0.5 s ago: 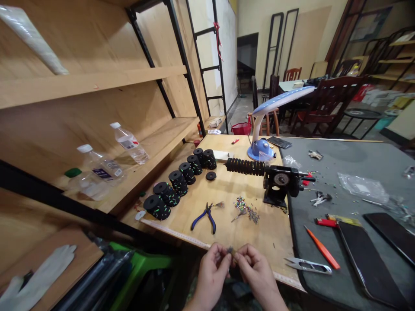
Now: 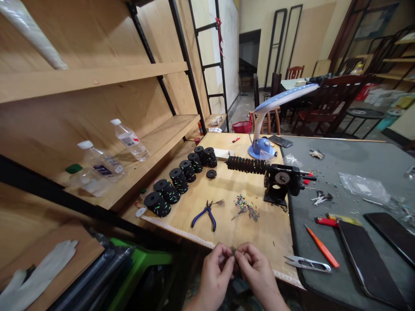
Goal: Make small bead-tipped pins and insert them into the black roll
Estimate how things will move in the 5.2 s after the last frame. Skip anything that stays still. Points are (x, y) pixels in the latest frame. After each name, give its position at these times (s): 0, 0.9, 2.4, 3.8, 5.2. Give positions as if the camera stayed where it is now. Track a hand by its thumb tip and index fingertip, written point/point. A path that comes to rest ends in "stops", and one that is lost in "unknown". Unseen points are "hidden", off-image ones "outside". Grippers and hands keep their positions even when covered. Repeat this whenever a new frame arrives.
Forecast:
bunch of thin wire pins with dark beads: (232, 251) (228, 251) (234, 256) (213, 236) (224, 248)
left hand: (236, 256)/(232, 260) (235, 253)/(232, 259) (238, 259)/(237, 264) (222, 236)/(223, 239) (235, 246)/(236, 254)
right hand: (236, 251)/(237, 259) (235, 260)/(239, 273) (241, 250)/(243, 261) (243, 257)/(249, 268) (234, 251)/(237, 257)

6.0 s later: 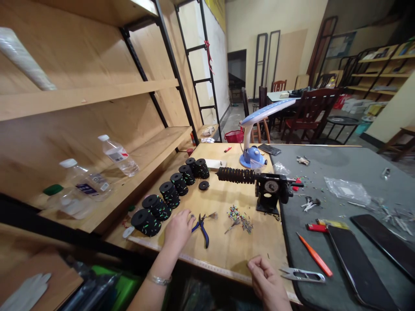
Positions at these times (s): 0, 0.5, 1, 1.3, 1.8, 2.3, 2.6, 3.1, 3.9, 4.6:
bunch of thin wire pins with dark beads: (198, 233) (191, 220) stops
left hand: (193, 217)/(193, 214) (243, 258)/(241, 259) (238, 264)/(234, 271) (237, 275)/(235, 283) (230, 286)/(227, 295) (231, 269)/(230, 278) (221, 250)/(218, 257) (223, 254)/(220, 260) (235, 250)/(237, 253) (239, 226)/(245, 228)
right hand: (251, 260)/(252, 270) (245, 263)/(246, 272) (248, 266)/(242, 259) (240, 279)/(235, 268) (229, 299)/(227, 303) (232, 283)/(240, 291) (248, 264)/(253, 272) (257, 258)/(262, 267) (262, 261)/(264, 268) (265, 263)/(265, 272)

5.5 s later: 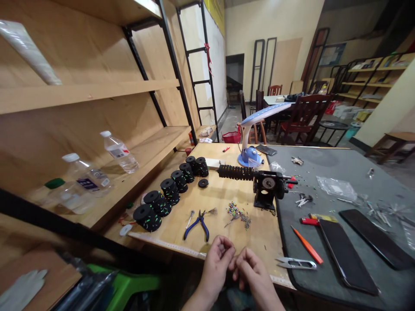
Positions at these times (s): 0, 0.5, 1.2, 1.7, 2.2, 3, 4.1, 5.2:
left hand: (236, 247)/(231, 248) (235, 246)/(230, 248) (235, 246)/(230, 248) (234, 246)/(230, 248) (229, 251)/(232, 250) (233, 246)/(233, 252) (199, 238)/(197, 251) (202, 236)/(204, 244)
right hand: (235, 255)/(237, 266) (233, 256)/(235, 266) (233, 256)/(236, 267) (232, 255)/(236, 265) (236, 250)/(237, 259) (232, 250)/(234, 260) (241, 232)/(231, 228) (225, 265)/(226, 277)

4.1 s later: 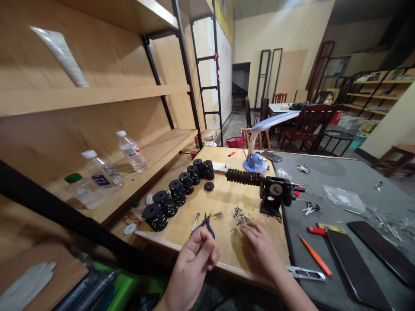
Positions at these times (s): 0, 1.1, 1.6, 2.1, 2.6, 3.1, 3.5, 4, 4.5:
bunch of thin wire pins with dark beads: (196, 219) (196, 219) (198, 215) (202, 233) (228, 265) (230, 267) (231, 265) (231, 267) (227, 266)
left hand: (212, 239)/(209, 252) (212, 239)/(212, 247) (197, 218)/(198, 214) (206, 235)/(205, 238) (233, 266)/(229, 274) (235, 270)/(232, 275) stops
right hand: (248, 238)/(238, 232) (234, 269)/(234, 281) (247, 258)/(248, 268) (241, 259)/(241, 269) (233, 263)/(234, 273) (234, 264)/(234, 273) (237, 262)/(237, 272) (236, 261)/(237, 272) (237, 264)/(237, 276)

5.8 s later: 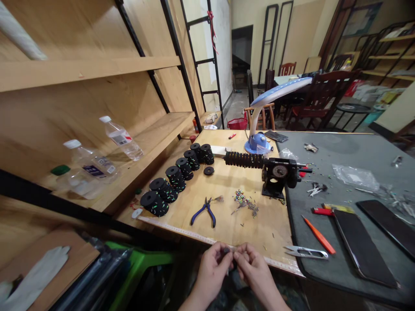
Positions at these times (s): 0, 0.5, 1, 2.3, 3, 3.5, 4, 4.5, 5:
bunch of thin wire pins with dark beads: (226, 251) (230, 252) (226, 253) (225, 246) (225, 247) (208, 225) (196, 209) stops
bunch of thin wire pins with reddish-brown beads: (219, 199) (219, 199) (219, 199) (219, 199) (219, 199) (219, 199) (221, 198) (236, 233) (237, 239)
left hand: (236, 251)/(232, 257) (238, 256)/(235, 259) (236, 254)/(236, 260) (239, 248)/(237, 248) (235, 245)/(236, 252) (199, 204)/(200, 197) (219, 197)/(222, 199) (238, 234)/(230, 237) (242, 243)/(234, 248)
right hand: (235, 249)/(237, 257) (240, 244)/(242, 253) (239, 247)/(240, 256) (244, 251)/(247, 261) (235, 249)/(235, 251) (248, 242)/(250, 250) (253, 245)/(255, 253) (245, 238)/(245, 246) (238, 240)/(240, 247)

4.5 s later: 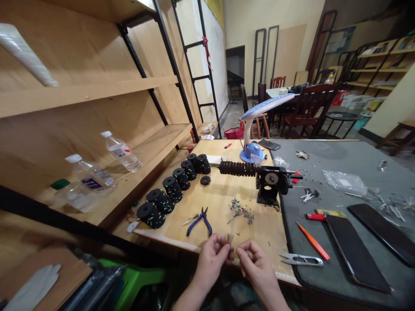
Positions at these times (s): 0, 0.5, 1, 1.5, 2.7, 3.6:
bunch of thin wire pins with reddish-brown beads: (230, 241) (232, 248) (231, 247) (228, 251) (227, 252) (230, 256)
left hand: (233, 242)/(225, 247) (237, 252)/(229, 258) (236, 251)/(231, 253) (234, 254)/(233, 256) (233, 256)/(231, 258) (237, 261)/(235, 265)
right hand: (238, 246)/(240, 255) (233, 248)/(235, 256) (234, 248)/(236, 256) (235, 252)/(237, 262) (235, 253)/(238, 265) (241, 248)/(244, 259)

